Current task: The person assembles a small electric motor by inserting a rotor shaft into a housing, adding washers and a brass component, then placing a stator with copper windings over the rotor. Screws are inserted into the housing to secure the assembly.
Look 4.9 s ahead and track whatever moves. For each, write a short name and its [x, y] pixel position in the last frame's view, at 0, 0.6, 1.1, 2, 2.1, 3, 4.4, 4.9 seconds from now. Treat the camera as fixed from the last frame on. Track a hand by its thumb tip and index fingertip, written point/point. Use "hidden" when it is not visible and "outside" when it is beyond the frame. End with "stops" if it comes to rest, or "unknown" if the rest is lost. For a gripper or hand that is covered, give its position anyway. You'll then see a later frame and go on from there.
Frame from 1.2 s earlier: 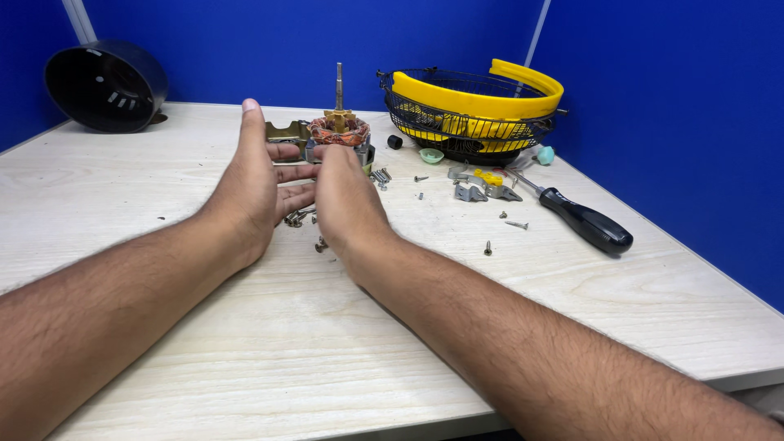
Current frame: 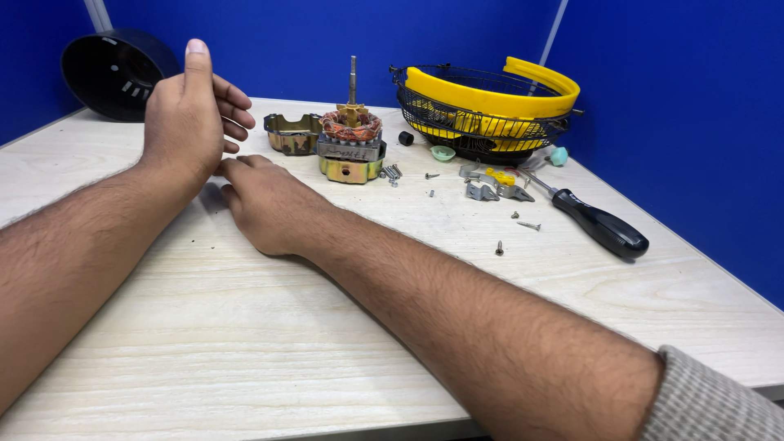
pile of long metal screws: hidden [261, 201] [265, 210] hidden hidden hidden [225, 178] [225, 178]
left hand: [191, 44]/[240, 109] [232, 104]/[233, 127] [296, 214]/[285, 179] [276, 174]/[255, 179] [262, 168]/[241, 175] [287, 184]/[270, 158] [267, 144]/[254, 151] [200, 77]/[253, 136]
right hand: [220, 190]/[225, 175] [393, 119]/[409, 110] [427, 179]/[444, 166] [381, 162]/[398, 159] [332, 174]/[336, 176] [472, 173]/[501, 152] [467, 177]/[495, 155] [256, 205]/[261, 198]

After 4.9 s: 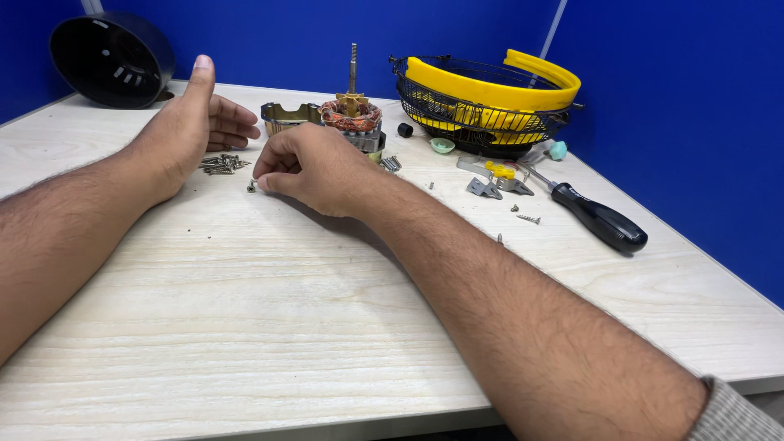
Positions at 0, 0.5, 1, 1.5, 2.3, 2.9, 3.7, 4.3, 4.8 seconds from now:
left hand: [198, 61]/[251, 124] [165, 40]/[249, 115] [107, 30]/[206, 93] [172, 51]/[207, 93] [210, 57]/[246, 113] [196, 62]/[231, 115] [164, 53]/[208, 102] [171, 50]/[209, 99] [175, 56]/[210, 109]
right hand: [255, 193]/[260, 187] [270, 176]/[268, 171] [470, 227]/[474, 202] [414, 204]/[417, 196] [279, 142]/[288, 126] [466, 184]/[488, 152] [509, 206]/[532, 190] [390, 203]/[390, 194] [270, 154]/[265, 146]

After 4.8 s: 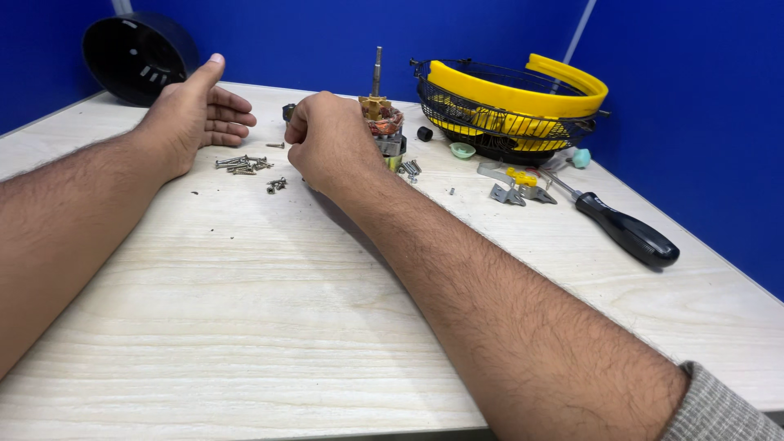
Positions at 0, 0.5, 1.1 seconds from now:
left hand: [213, 56]/[242, 108] [213, 63]/[246, 118] [224, 71]/[254, 121]
right hand: [298, 154]/[294, 146] [302, 150]/[297, 145] [454, 194]/[466, 187]

